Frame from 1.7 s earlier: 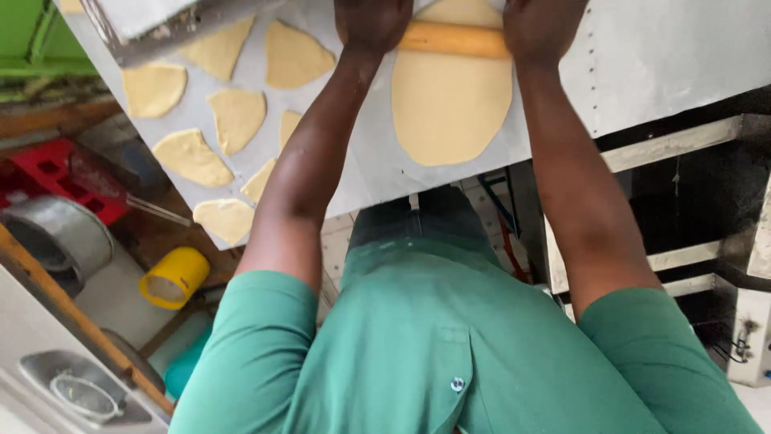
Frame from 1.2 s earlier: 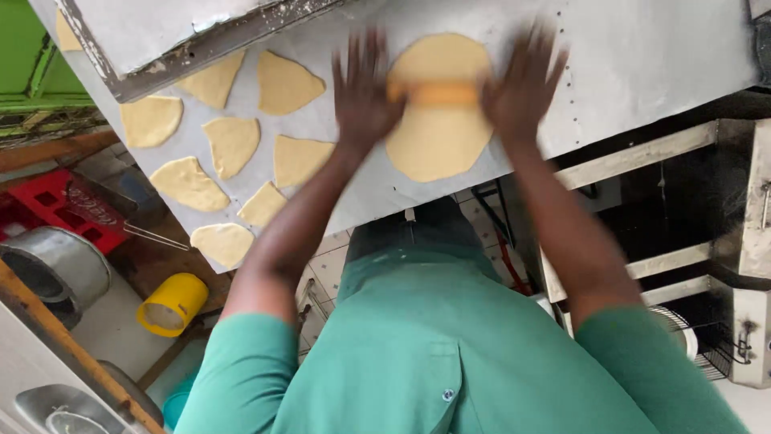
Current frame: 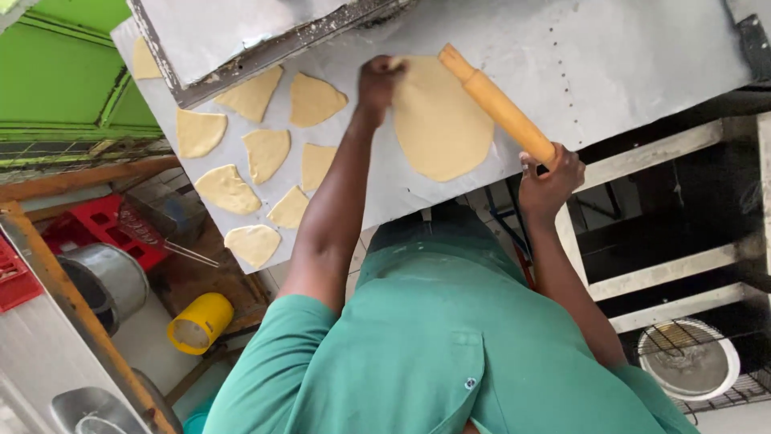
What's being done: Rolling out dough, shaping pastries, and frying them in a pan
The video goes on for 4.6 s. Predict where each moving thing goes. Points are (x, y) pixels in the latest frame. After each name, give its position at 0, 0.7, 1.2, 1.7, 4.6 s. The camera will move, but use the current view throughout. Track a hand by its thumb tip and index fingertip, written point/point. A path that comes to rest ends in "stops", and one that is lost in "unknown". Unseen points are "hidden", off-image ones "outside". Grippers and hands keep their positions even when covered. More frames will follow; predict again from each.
wooden rolling pin: (505, 112) (448, 176) (441, 175) (428, 137) (587, 72)
large round sheet of dough: (442, 119) (450, 133) (447, 126) (432, 130) (460, 141)
left hand: (409, 68)/(396, 78) (435, 172)/(411, 139) (412, 197)/(393, 158) (405, 138)/(374, 95) (418, 70)/(437, 82)
right hand: (524, 152)/(551, 148) (468, 191)/(496, 158) (464, 203)/(495, 171) (448, 138)/(484, 94) (585, 135)/(598, 139)

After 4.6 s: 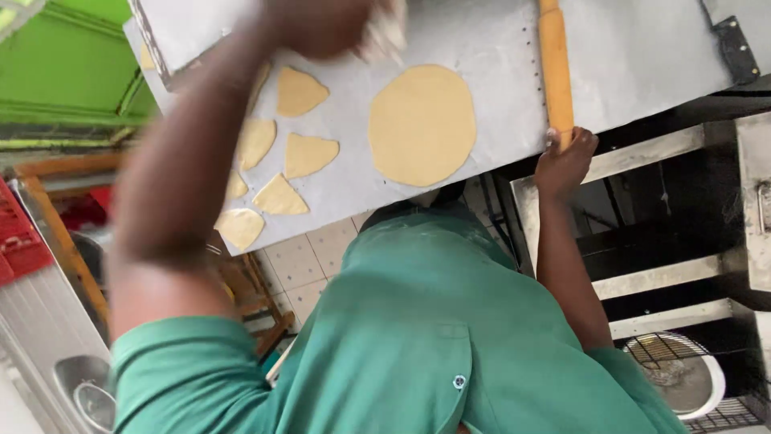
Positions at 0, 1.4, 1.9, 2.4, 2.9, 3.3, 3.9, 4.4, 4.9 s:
wooden rolling pin: (555, 66) (536, 56) (532, 74) (532, 74) (532, 74) (532, 74) (535, 70) (464, 91) (408, 81)
large round sheet of dough: (422, 125) (418, 126) (419, 125) (387, 121) (412, 107) (402, 108) (406, 111) stops
left hand: (381, 57)/(399, 69) (488, 120)/(465, 84) (402, 169)/(369, 137) (350, 125)/(371, 103) (341, 114)/(374, 91) (350, 104)/(336, 82) (425, 116)/(403, 72) (398, 151)/(377, 112) (377, 51)/(356, 28)
right hand: (553, 128)/(569, 133) (509, 131)/(532, 113) (451, 138)/(472, 123) (370, 157)/(365, 140) (470, 101)/(433, 106) (502, 148)/(504, 149) (538, 132)/(566, 125) (491, 140)/(510, 120) (443, 60)/(472, 32)

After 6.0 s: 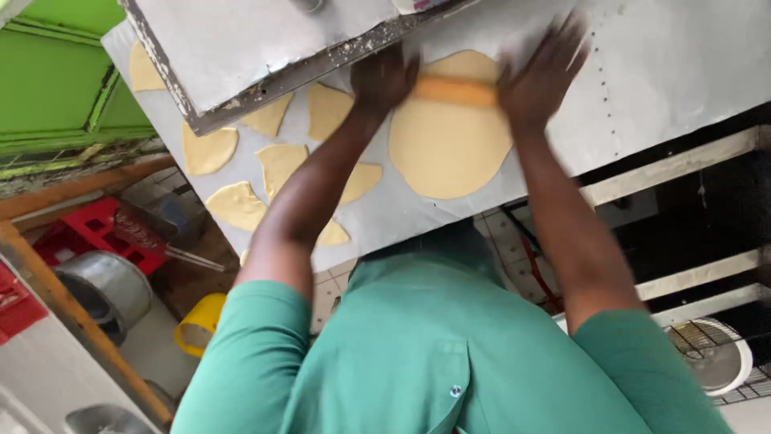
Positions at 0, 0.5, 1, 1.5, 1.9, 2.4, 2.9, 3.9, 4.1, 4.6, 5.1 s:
wooden rolling pin: (455, 92) (458, 177) (468, 173) (477, 198) (464, 160) (561, 29) hidden hidden hidden hidden hidden
large round sheet of dough: (451, 127) (453, 128) (460, 126) (462, 121) (460, 125) (454, 86) (454, 86) hidden hidden hidden hidden
left hand: (412, 83)/(391, 49) (425, 196)/(404, 152) (430, 183)/(410, 146) (429, 190)/(406, 155) (412, 152)/(374, 128) (374, 304)/(379, 305) (322, 342)/(276, 345) (374, 420)/(398, 405) (369, 408)/(394, 393) (366, 414)/(392, 394) (369, 429)/(393, 404)
right hand: (505, 54)/(554, 28) (482, 207)/(521, 173) (491, 194)/(532, 163) (492, 204)/(533, 167) (488, 161)/(509, 117) (542, 66)/(553, 50) (316, 298)/(310, 292) (289, 429)/(277, 429) (290, 429)/(280, 429) (292, 430)/(288, 424) outside

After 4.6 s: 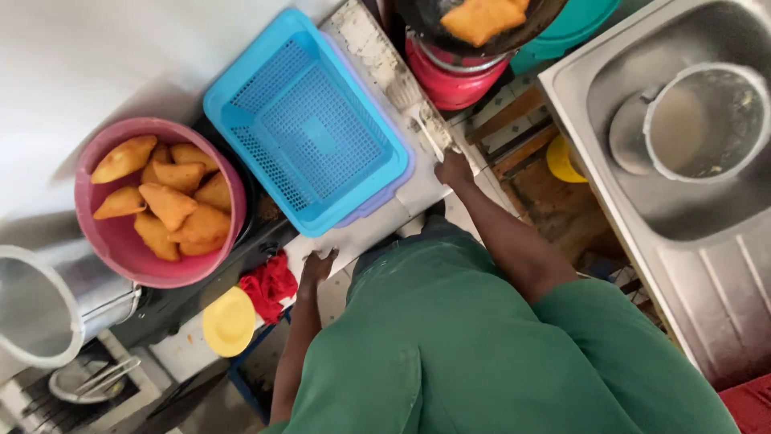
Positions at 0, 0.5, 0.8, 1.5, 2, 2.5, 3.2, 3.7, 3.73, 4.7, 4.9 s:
slotted metal spatula: (422, 125) (502, 102) (571, 15) outside outside outside (459, 5) outside outside (542, 23) (520, 21)
golden fried triangular pastry: (475, 23) (475, 23) (475, 23) (470, 16) (402, 8) (381, 7) (325, 49) (319, 55) stops
golden fried triangular pastry: (511, 7) (511, 7) (511, 7) outside outside outside outside outside outside outside outside
left hand: (339, 248)/(320, 252) (328, 250)/(313, 254) (325, 251)/(311, 252) (321, 251)/(311, 251) (319, 252)/(310, 249) (319, 254)/(309, 250) (322, 254)/(312, 250) (319, 255)/(310, 251) (319, 255)/(310, 251) (326, 252)/(314, 250) (325, 253)/(313, 251)
right hand: (437, 167)/(445, 161) (555, 149)/(549, 160) (575, 55)/(568, 66) outside outside (516, 20)/(515, 23) (486, 52)/(479, 54) (538, 24)/outside (544, 25)/outside (546, 58)/(543, 49) (534, 53)/(534, 43)

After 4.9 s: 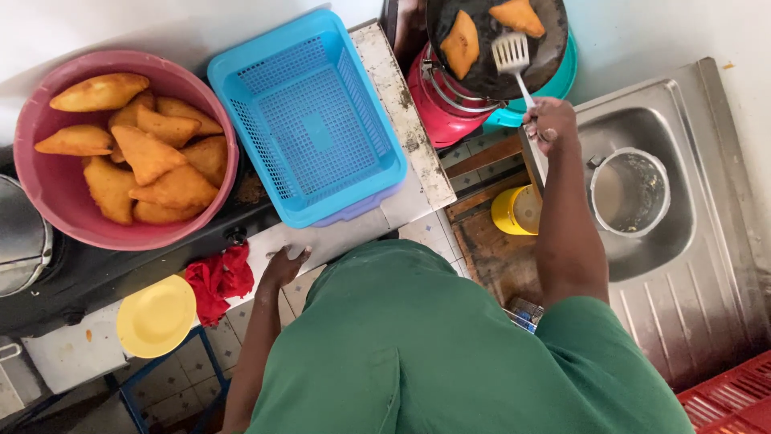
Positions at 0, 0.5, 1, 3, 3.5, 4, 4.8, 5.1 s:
slotted metal spatula: (520, 82) (534, 69) (563, 34) hidden hidden hidden hidden (533, 53)
right hand: (530, 107)/(530, 100) (544, 104)/(538, 104) (570, 66)/(566, 55) unknown

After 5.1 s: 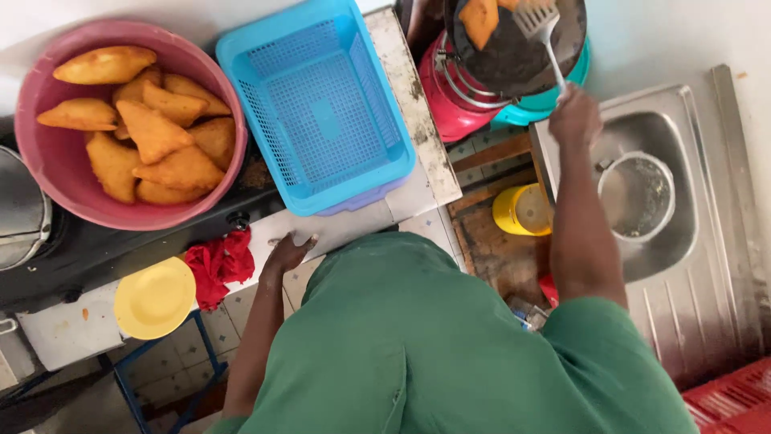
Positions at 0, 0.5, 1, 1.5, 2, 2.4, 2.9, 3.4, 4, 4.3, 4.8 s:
slotted metal spatula: (549, 51) (532, 27) (538, 63) (499, 73) (528, 48) (551, 47) (560, 53) (557, 57) (536, 77) (539, 74) (451, 79)
golden fried triangular pastry: (478, 19) (478, 19) (478, 19) (488, 35) (518, 13) (546, 14) (559, 22) (552, 29) (534, 39) (539, 35) (419, 48)
golden fried triangular pastry: (514, 4) (543, 0) (522, 5) (522, 5) (522, 5) (522, 5) (522, 5) (522, 5) (522, 5) hidden hidden
right hand: (569, 93)/(566, 92) (546, 60)/(545, 62) (555, 98)/(552, 87) (515, 103)/(515, 93) (542, 86)/(542, 81) (562, 85)/(562, 78) (568, 92)/(569, 83) (564, 96)/(568, 85) (550, 110)/(552, 99) (550, 109)/(552, 99) (493, 116)/(487, 103)

